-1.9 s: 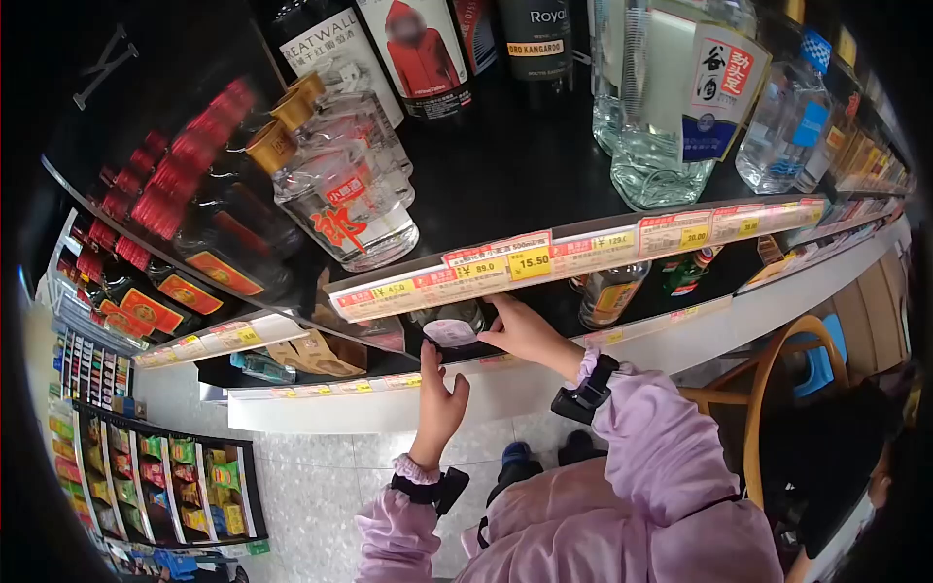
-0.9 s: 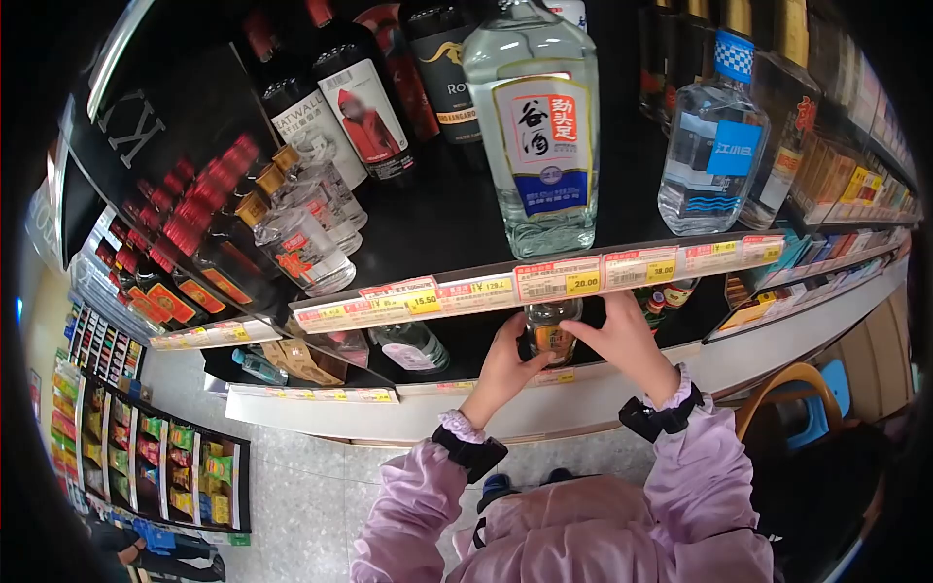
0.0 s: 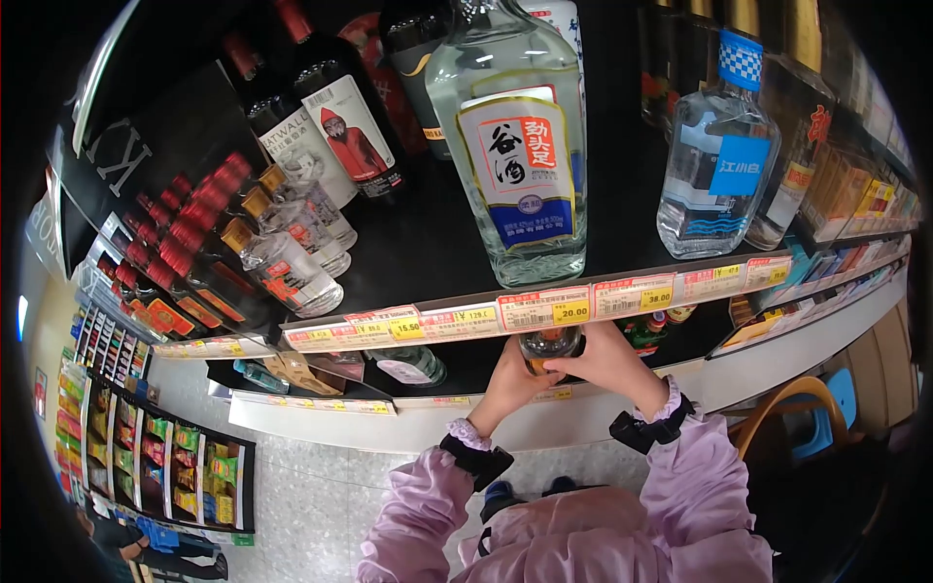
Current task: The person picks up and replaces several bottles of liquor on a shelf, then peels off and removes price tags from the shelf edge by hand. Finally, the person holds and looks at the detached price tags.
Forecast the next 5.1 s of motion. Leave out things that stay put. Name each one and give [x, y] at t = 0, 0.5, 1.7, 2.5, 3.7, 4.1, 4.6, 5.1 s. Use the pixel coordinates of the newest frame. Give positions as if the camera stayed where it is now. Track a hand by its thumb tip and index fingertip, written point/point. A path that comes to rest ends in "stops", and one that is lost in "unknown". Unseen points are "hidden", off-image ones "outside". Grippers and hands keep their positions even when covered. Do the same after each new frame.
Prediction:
clear liquor bottle with gold cap and yellow label: [550, 347] [555, 361] [386, 379] [328, 203] [372, 160] [382, 158] [393, 151] [393, 127]
left hand: [561, 376]/[539, 329] [565, 392]/[547, 347] [422, 497]/[363, 392] [304, 275]/[303, 232] [355, 202]/[335, 160] [376, 205]/[336, 152] [366, 299]/[316, 226] [379, 260]/[344, 197]
right hand: [551, 369]/[551, 312] [554, 400]/[554, 334] [332, 536]/[272, 381] [181, 198]/[246, 111] [279, 135]/[318, 74] [285, 151]/[335, 70] [364, 267]/[400, 173] [369, 234]/[391, 168]

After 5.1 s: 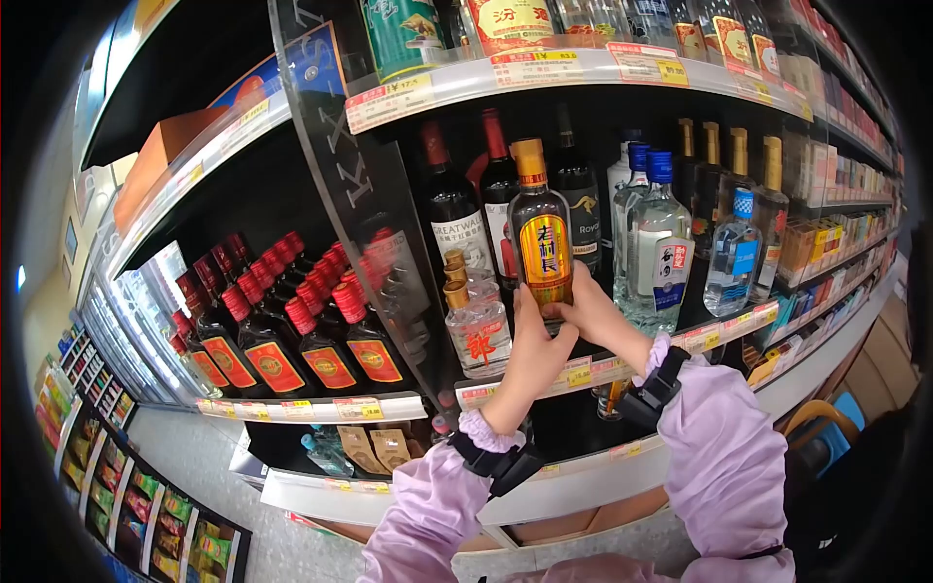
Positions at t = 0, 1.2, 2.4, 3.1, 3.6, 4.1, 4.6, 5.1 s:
clear liquor bottle with gold cap and yellow label: [611, 399] [611, 399] [624, 401] [630, 400] [634, 399] [636, 416] [656, 418] [610, 337]
left hand: [570, 325]/[525, 284] [565, 312]/[530, 282] [617, 396]/[610, 382] [631, 399]/[625, 384] [637, 410]/[622, 384] [640, 431]/[623, 398] [661, 458]/[635, 408] [638, 386]/[603, 328]
right hand: [547, 311]/[561, 268] [559, 307]/[555, 274] [626, 379]/[625, 368] [628, 386]/[626, 375] [635, 411]/[634, 375] [647, 430]/[640, 389] [674, 448]/[673, 374] [624, 357]/[613, 259]

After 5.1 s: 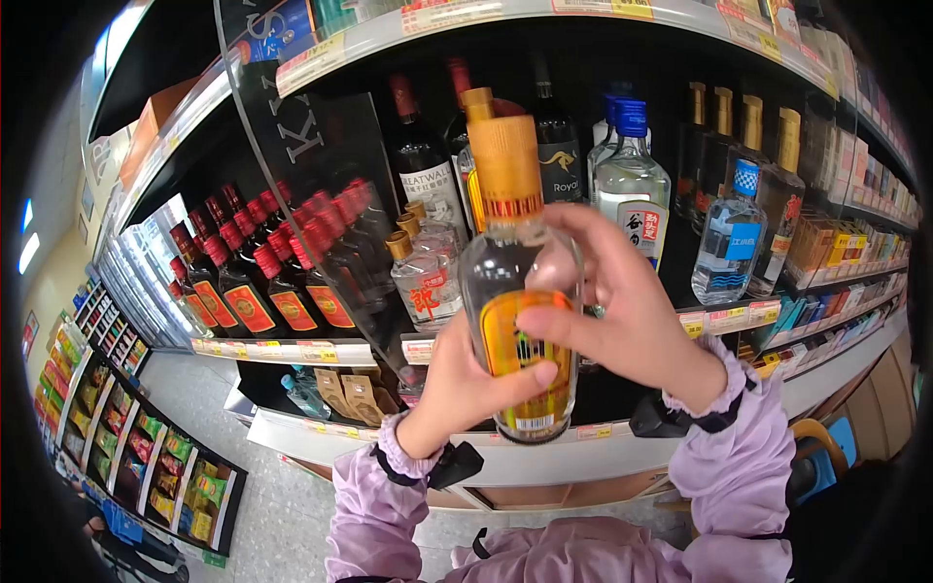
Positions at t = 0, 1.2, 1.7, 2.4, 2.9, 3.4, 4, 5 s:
clear liquor bottle with gold cap and yellow label: [522, 306] [503, 213] [502, 221] [497, 220] stops
left hand: [553, 370]/[530, 296] [521, 239]/[484, 195] [518, 247]/[486, 202] [519, 265]/[476, 207] [510, 265]/[460, 209] [507, 281]/[449, 214] [558, 389]/[565, 374] [651, 280]/[614, 215]
right hand: [523, 333]/[533, 215] [498, 186]/[509, 139] [493, 199]/[505, 154] [509, 256]/[534, 210] [508, 258]/[528, 204] [521, 281]/[548, 216] [598, 382]/[588, 348] [628, 249]/[639, 206]

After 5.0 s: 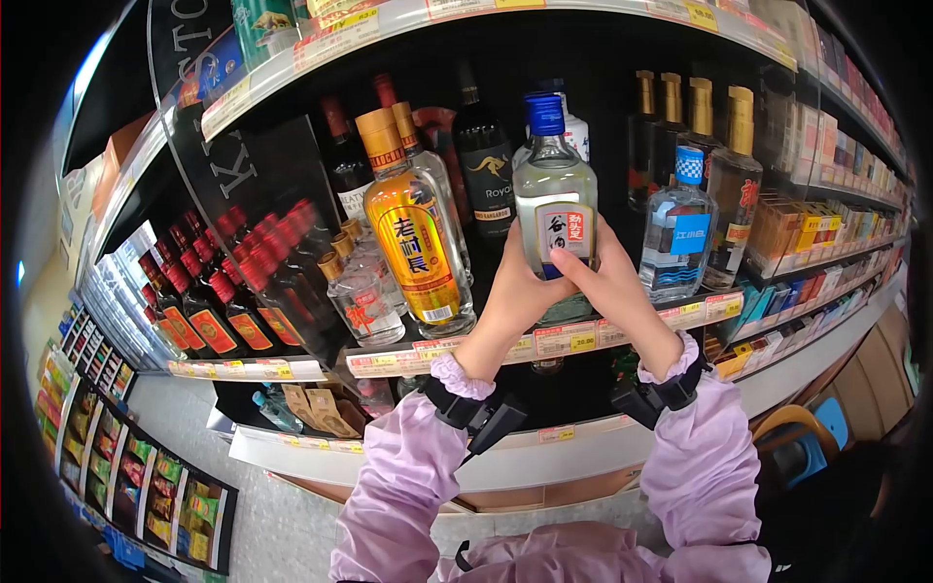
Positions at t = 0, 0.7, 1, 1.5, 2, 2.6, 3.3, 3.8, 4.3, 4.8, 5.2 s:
clear liquor bottle with blue cap and white-blue label: [555, 211] [576, 209] [585, 206] [592, 206] stops
clear liquor bottle with blue cap and white-blue label: hidden [541, 159] [550, 159] [556, 162] [555, 172] stops
left hand: [584, 282]/[545, 217] [594, 274]/[559, 212] [608, 271]/[561, 203] [612, 266]/[555, 207] [571, 342]/[550, 274] [529, 406]/[531, 396] [532, 393]/[534, 382] [533, 376]/[533, 367] [549, 378]/[550, 361] [559, 387]/[551, 362] [556, 407]/[543, 371]
right hand: [554, 253]/[570, 205] [570, 246]/[583, 203] [579, 241]/[595, 199] [587, 247]/[621, 197] [613, 332]/[636, 272] [568, 362]/[573, 339] [565, 365]/[568, 357] [565, 368]/[567, 358] [549, 365]/[550, 353] [546, 384]/[547, 359] [544, 407]/[551, 369]

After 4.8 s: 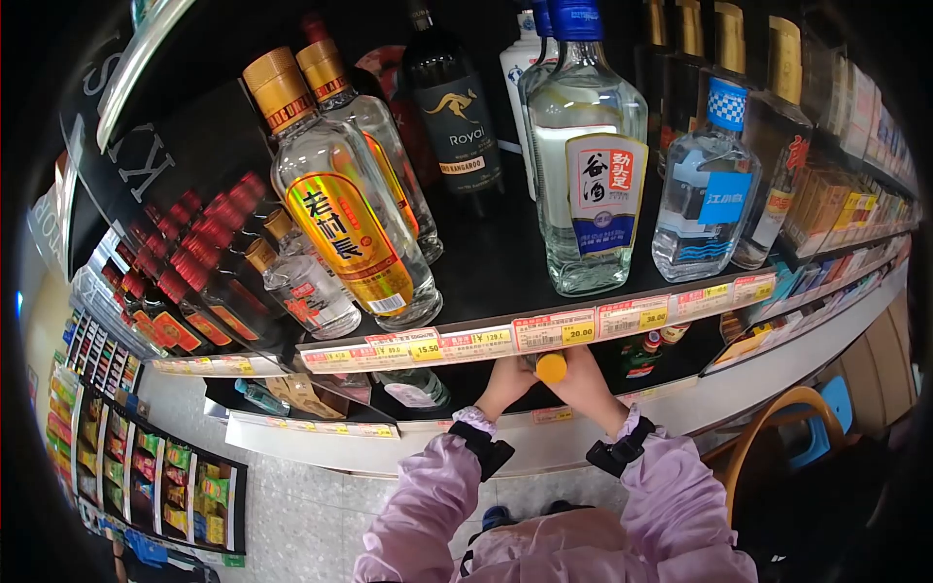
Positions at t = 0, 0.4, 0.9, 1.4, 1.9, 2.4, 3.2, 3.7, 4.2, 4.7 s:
clear liquor bottle with gold cap and yellow label: [545, 366] [544, 379] [536, 424] [533, 365] [505, 206] [493, 189] [466, 160] [468, 157] [463, 148] [460, 134]
left hand: [553, 367]/[545, 336] [550, 390]/[535, 349] [545, 452]/[519, 394] [515, 493]/[463, 370] [497, 327]/[426, 192] [509, 289]/[447, 175] [494, 244]/[383, 155] [482, 307]/[447, 216] [467, 285]/[452, 198] [471, 267]/[449, 180]
right hand: [537, 367]/[540, 337] [535, 395]/[543, 352] [525, 469]/[527, 393] [461, 536]/[473, 354] [436, 378]/[451, 97] [445, 291]/[463, 106] [427, 163]/[445, 62] [416, 135]/[439, 79] [413, 123]/[437, 70] [419, 115]/[442, 65]

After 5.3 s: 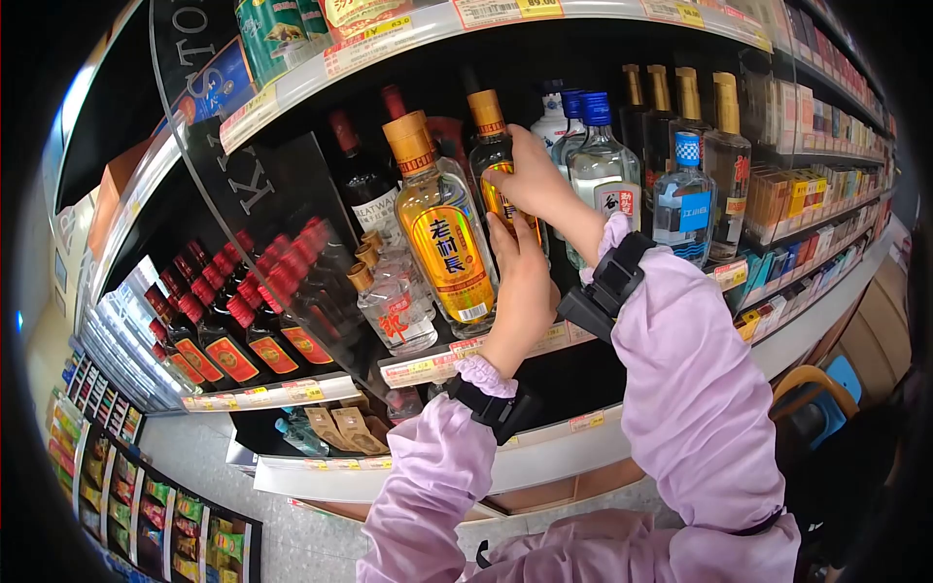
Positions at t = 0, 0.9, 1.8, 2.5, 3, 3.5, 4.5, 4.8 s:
clear liquor bottle with gold cap and yellow label: hidden hidden hidden hidden hidden [573, 379] [582, 407] [568, 420]
left hand: [531, 279]/[511, 213] [565, 407]/[571, 397] [545, 392]/[546, 383] [538, 391]/[537, 376] [554, 395]/[546, 383] [577, 393]/[569, 369] [572, 415]/[564, 381] [560, 440]/[553, 391]
right hand: [483, 175]/[509, 126] [567, 344]/[556, 316] [567, 332]/[569, 324] [567, 338]/[569, 328] [569, 363]/[574, 354] [554, 383]/[570, 354] [549, 424]/[587, 377] [535, 447]/[575, 384]

